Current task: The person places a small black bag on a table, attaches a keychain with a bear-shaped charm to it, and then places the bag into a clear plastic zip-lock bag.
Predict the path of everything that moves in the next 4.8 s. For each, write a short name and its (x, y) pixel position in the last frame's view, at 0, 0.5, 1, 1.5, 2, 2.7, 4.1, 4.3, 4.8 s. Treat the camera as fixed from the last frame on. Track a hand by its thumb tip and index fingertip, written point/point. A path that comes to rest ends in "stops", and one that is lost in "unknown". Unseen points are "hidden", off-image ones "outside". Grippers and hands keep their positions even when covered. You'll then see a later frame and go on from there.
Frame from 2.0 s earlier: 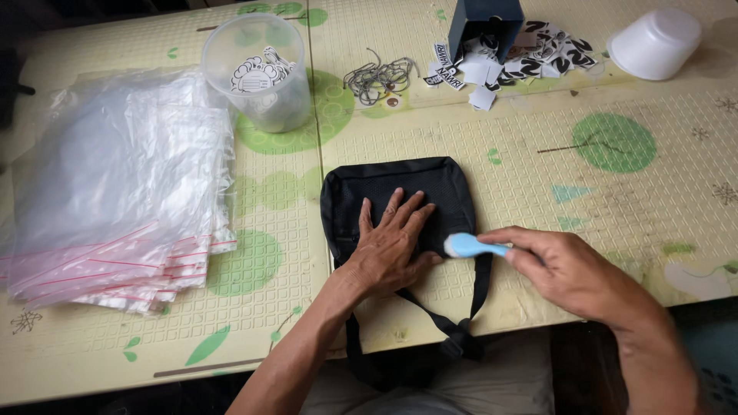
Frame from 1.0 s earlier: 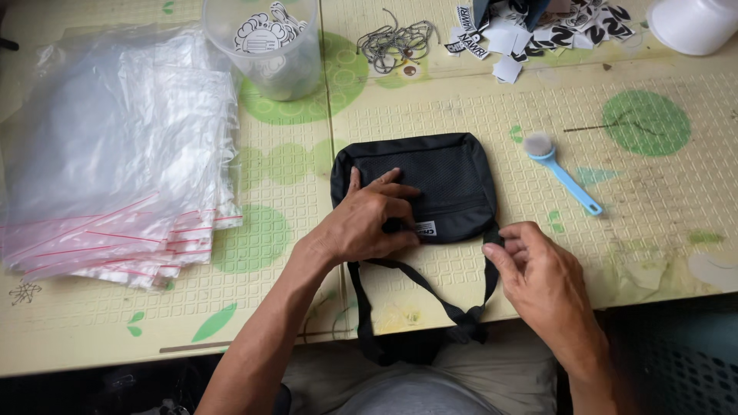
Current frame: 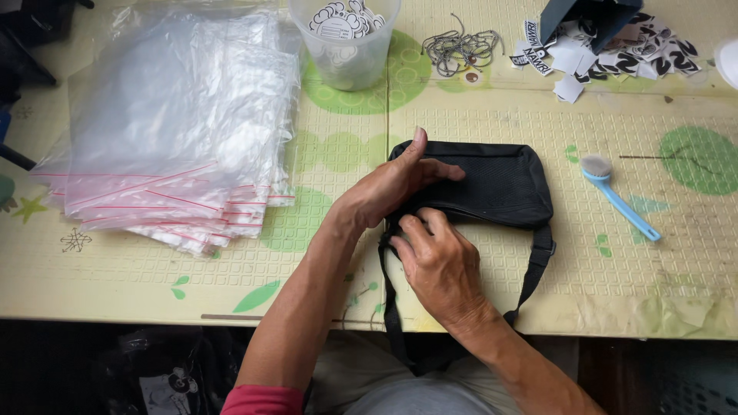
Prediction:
left hand: (419, 129)/(463, 173) (431, 132)/(474, 176) (443, 147)/(476, 188) (440, 146)/(474, 187) (444, 145)/(474, 189) (475, 223)/(471, 200) (470, 226)/(477, 221) (474, 234)/(476, 232) (475, 268)/(484, 236)
right hand: (396, 238)/(404, 225) (399, 245)/(389, 241) (404, 247)/(390, 247) (393, 233)/(389, 237) (409, 244)/(400, 240) (496, 266)/(492, 257) (519, 278)/(537, 265) (537, 277)/(545, 252) (549, 355)/(541, 311)

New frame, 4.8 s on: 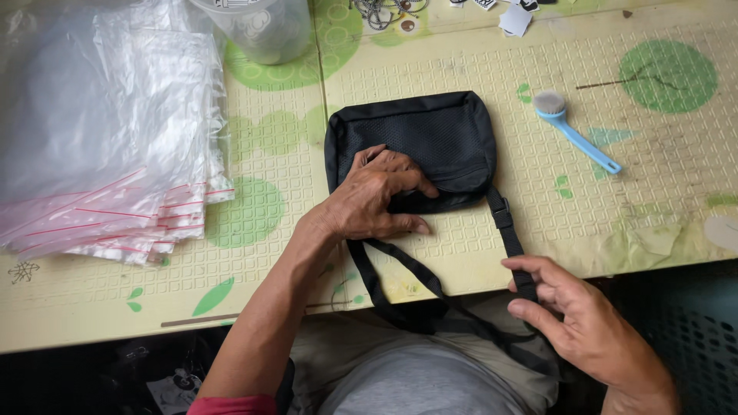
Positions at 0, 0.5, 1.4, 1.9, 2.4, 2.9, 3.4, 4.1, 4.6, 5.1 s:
left hand: (427, 234)/(433, 198) (445, 208)/(435, 195) (431, 199)/(439, 195) (434, 200)/(440, 185) (437, 202)/(441, 190) (440, 202)/(450, 194) (439, 207)/(447, 183) (440, 204)/(452, 183) (436, 211)/(459, 205) (442, 206)/(453, 196)
right hand: (512, 308)/(503, 265) (502, 229)/(513, 214) (466, 185)/(470, 155) (467, 183)/(466, 168) (472, 179)/(473, 166) (478, 189)/(473, 161) (474, 194)/(485, 168) (474, 188)/(472, 188) (479, 188)/(476, 183) (462, 183)/(473, 187)

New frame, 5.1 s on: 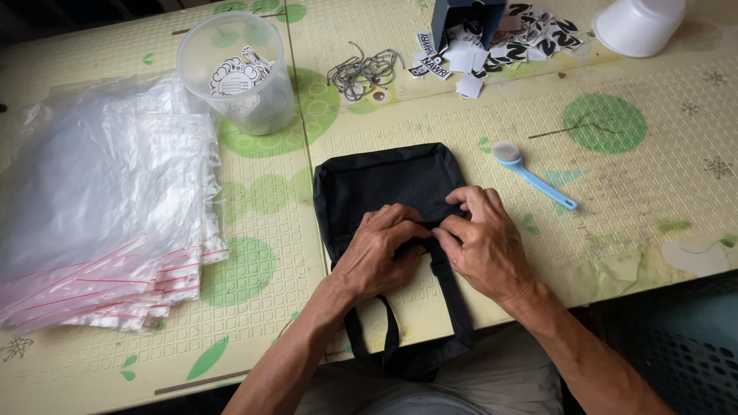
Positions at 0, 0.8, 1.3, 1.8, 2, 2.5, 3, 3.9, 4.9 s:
left hand: (421, 250)/(430, 240) (420, 251)/(427, 243) (414, 245)/(431, 229) (418, 237)/(418, 242) (414, 234)/(414, 240) (432, 246)/(417, 236) (413, 245)/(422, 231) (433, 248)/(416, 242) (430, 234)/(422, 231)
right hand: (437, 228)/(447, 231) (444, 248)/(444, 210) (441, 228)/(446, 203) (450, 225)/(446, 201) (441, 227)/(442, 199) (440, 224)/(446, 201) (434, 231)/(446, 202) (450, 219)/(453, 197) (448, 214)/(450, 193)

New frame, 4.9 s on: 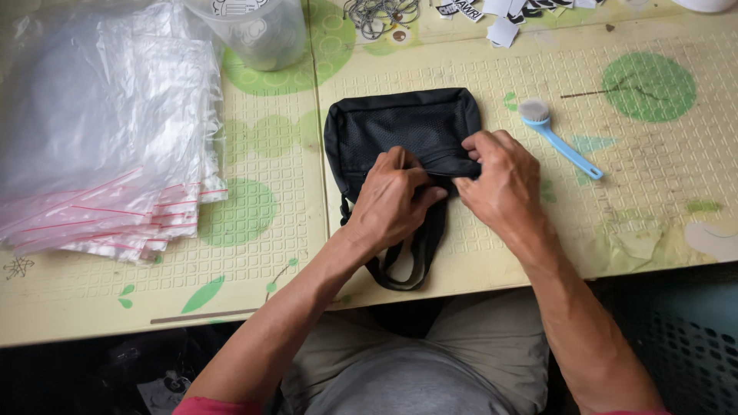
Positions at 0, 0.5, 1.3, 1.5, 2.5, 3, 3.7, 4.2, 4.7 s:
small black bag with strap: (402, 145) (407, 146) (405, 151) (404, 149) (392, 151) stops
left hand: (440, 192)/(432, 188) (411, 184)/(429, 184) (407, 184)/(416, 180) (382, 172)/(391, 158) (331, 218)/(338, 201) (320, 218)/(326, 197) (376, 278)/(375, 267) (416, 304)/(397, 275) (409, 291)/(368, 275)
right hand: (461, 173)/(467, 149) (451, 220)/(447, 209) (387, 294)/(383, 272) (387, 295)/(392, 253) (397, 295)/(400, 294) (410, 291)/(410, 279) (406, 286)/(404, 277) (408, 275)/(413, 263) (408, 233)/(419, 220)

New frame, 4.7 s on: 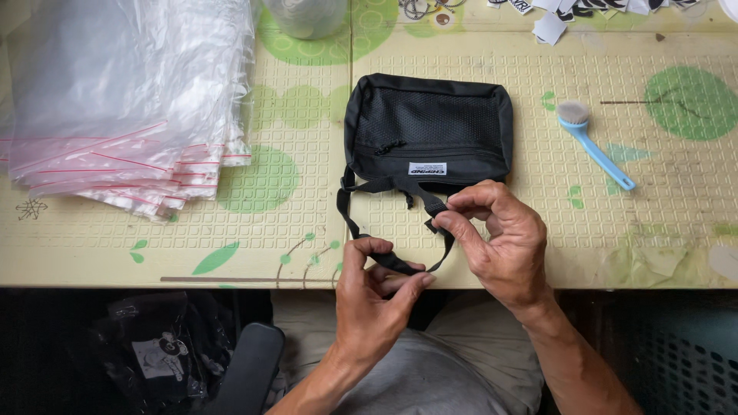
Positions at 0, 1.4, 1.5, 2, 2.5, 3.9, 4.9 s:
left hand: (430, 277)/(389, 256) (401, 259)/(393, 260) (399, 256)/(394, 263) (351, 206)/(366, 185) (373, 205)/(371, 199) (360, 210)/(367, 205) (389, 203)/(383, 195)
right hand: (438, 217)/(452, 205) (432, 271)/(412, 268) (427, 274)/(413, 270) (432, 275)/(412, 270) (467, 224)/(448, 220) (457, 173)/(459, 185) (477, 169)/(481, 155)

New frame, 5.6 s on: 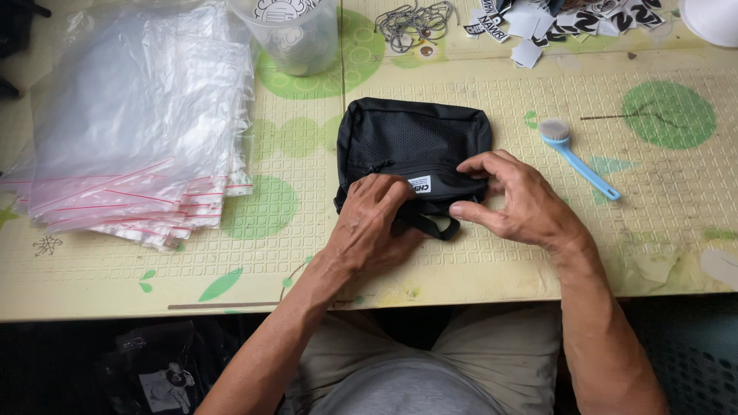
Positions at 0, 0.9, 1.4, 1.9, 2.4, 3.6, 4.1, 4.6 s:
left hand: (412, 231)/(411, 199) (423, 210)/(424, 196) (424, 210)/(421, 198) (401, 226)/(390, 184) (354, 197)/(358, 180) (355, 196)/(356, 187) stops
right hand: (454, 208)/(459, 170) (446, 201)/(460, 168) (459, 198)/(461, 166) (472, 197)/(466, 161) (418, 214)/(416, 192) (396, 210)/(417, 205) (402, 203)/(410, 207) (417, 208)/(439, 210)

